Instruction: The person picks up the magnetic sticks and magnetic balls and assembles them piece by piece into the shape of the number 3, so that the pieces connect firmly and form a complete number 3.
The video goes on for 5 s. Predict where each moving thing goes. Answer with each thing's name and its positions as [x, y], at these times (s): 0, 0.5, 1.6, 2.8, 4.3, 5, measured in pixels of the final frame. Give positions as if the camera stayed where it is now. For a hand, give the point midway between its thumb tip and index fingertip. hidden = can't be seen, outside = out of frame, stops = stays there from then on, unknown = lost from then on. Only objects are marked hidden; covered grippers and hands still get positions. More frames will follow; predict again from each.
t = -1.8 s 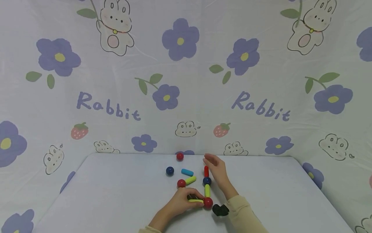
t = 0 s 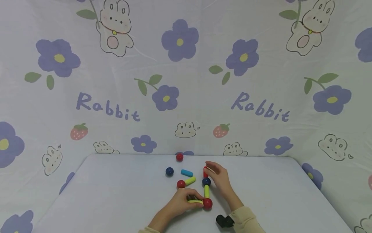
right hand: [207, 161] [196, 161] [184, 172] [185, 174] stops

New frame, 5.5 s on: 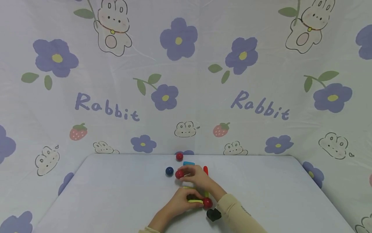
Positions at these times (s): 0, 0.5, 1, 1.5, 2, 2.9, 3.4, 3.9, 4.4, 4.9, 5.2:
red magnetic ball: [180, 174] [187, 164] [196, 159] [203, 160] [205, 162] [206, 164] [206, 163] [205, 163] [204, 168] stops
right hand: [184, 169] [191, 160] [199, 156] [204, 156] [207, 158] [207, 157] [208, 157] [209, 157] [209, 158] [208, 161] [208, 164]

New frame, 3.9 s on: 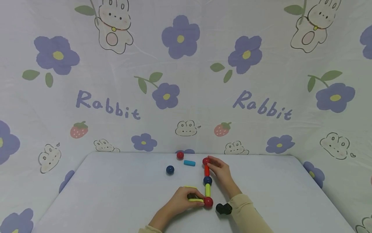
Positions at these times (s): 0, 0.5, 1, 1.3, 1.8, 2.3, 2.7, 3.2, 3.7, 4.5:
yellow-green magnetic stick: [191, 188] [191, 188] [191, 188] [191, 188] [191, 188] [191, 188] [190, 192] [186, 182] stops
left hand: [206, 192] [206, 194] [206, 194] [206, 194] [204, 191] [199, 179] [196, 182] [191, 175] [193, 165] [194, 162]
right hand: [209, 156] [210, 157] [209, 160] [209, 163] [208, 168] [208, 173] stops

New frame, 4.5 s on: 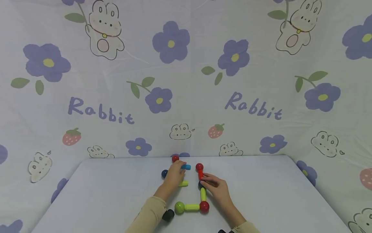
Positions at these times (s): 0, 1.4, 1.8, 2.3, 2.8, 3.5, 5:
left hand: [189, 162] [191, 163] [193, 163] [193, 163] [193, 163] [190, 157] [181, 159]

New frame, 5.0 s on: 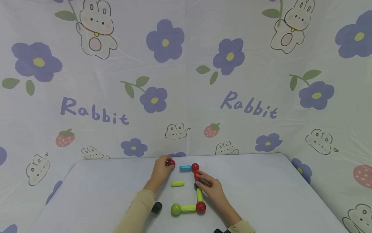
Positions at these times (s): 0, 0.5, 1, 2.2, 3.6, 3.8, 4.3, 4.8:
left hand: [177, 158] [177, 160] [179, 162] [181, 163] [186, 170] [187, 173] stops

